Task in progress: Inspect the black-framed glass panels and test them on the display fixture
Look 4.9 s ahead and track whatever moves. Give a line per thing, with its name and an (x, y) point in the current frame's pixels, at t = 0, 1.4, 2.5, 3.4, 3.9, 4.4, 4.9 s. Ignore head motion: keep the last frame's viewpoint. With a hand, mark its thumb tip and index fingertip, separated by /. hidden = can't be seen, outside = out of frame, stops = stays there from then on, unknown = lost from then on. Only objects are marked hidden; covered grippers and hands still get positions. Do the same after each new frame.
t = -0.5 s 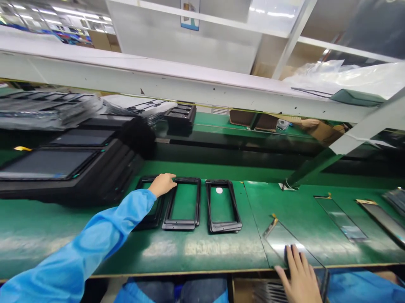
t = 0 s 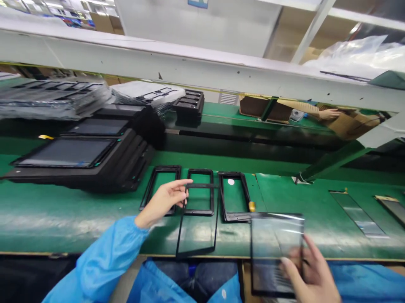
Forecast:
black plastic bezel frame: (199, 220) (213, 254) (214, 256) (211, 260) (208, 271) (207, 275) (209, 249)
black-bordered glass touch panel: hidden (217, 255) (215, 256) (209, 258) (207, 268) (207, 272) (209, 248)
left hand: (189, 194)/(192, 182) (195, 224)/(198, 207) (195, 224)/(198, 208) (196, 228)/(199, 212) (194, 237)/(198, 219) (195, 233)/(202, 221) (192, 221)/(197, 212)

